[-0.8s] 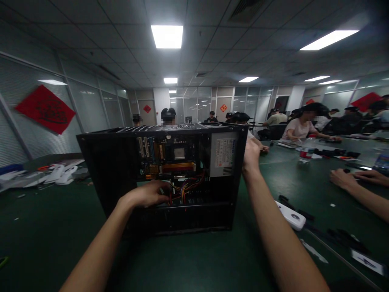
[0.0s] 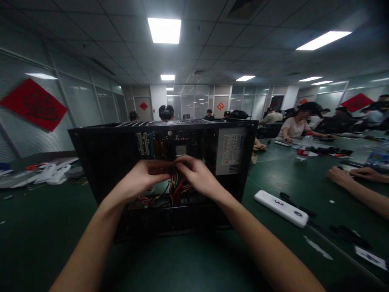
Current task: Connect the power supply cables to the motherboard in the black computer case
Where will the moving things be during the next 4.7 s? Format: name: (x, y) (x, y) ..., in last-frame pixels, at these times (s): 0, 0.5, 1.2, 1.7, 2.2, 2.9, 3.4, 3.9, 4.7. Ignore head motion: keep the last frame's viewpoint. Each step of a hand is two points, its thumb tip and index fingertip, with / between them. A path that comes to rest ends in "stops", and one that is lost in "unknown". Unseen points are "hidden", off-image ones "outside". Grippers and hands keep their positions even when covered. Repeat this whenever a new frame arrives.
multicolored power supply cable bundle: (176, 185) (181, 184) (184, 181) (177, 183) (181, 186) (182, 188) stops
left hand: (172, 178)/(175, 167) (178, 171)/(178, 160) (177, 171)/(182, 160) (171, 171)/(176, 163) (174, 179)/(176, 180) stops
right hand: (177, 166)/(170, 165) (183, 159)/(178, 161) (186, 155)/(181, 159) (184, 172)/(174, 163) (191, 175)/(188, 176) (191, 179)/(188, 178) stops

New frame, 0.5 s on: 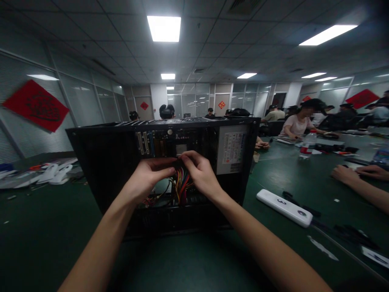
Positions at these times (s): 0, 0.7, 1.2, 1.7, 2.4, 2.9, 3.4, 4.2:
left hand: (177, 170)/(178, 159) (177, 170)/(182, 159) (171, 169)/(176, 162) (174, 178)/(177, 178) stops
right hand: (182, 157)/(178, 159) (186, 153)/(181, 157) (184, 171)/(174, 162) (192, 173)/(188, 174) (192, 178)/(188, 177) stops

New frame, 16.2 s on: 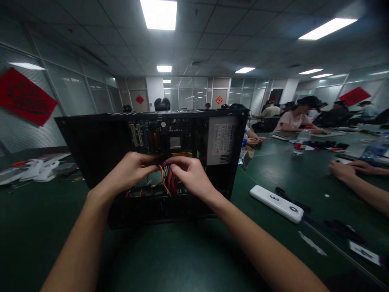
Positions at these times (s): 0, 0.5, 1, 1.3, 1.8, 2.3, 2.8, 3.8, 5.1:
multicolored power supply cable bundle: (168, 178) (168, 174) (174, 176) (176, 176) (174, 179) stops
left hand: (162, 167)/(167, 159) (162, 164)/(169, 155) (168, 164)/(172, 155) (169, 164)/(171, 158) (169, 169)/(171, 168) (168, 170)/(171, 169) (168, 168)/(170, 169) (169, 171)/(170, 170) (170, 168)/(171, 169)
right hand: (171, 166)/(163, 163) (175, 164)/(163, 159) (183, 165)/(176, 162) (187, 165)/(183, 166) (184, 170)/(182, 171) (185, 172)/(183, 171) (182, 170)/(179, 170) (176, 170)/(176, 170) (181, 168)/(180, 168)

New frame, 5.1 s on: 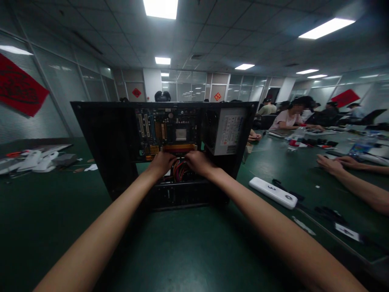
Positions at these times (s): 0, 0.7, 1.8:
left hand: (176, 160)/(176, 161) (175, 160)/(175, 163) (177, 185)/(166, 186)
right hand: (187, 161)/(186, 160) (189, 160)/(186, 161) (228, 146)/(223, 151)

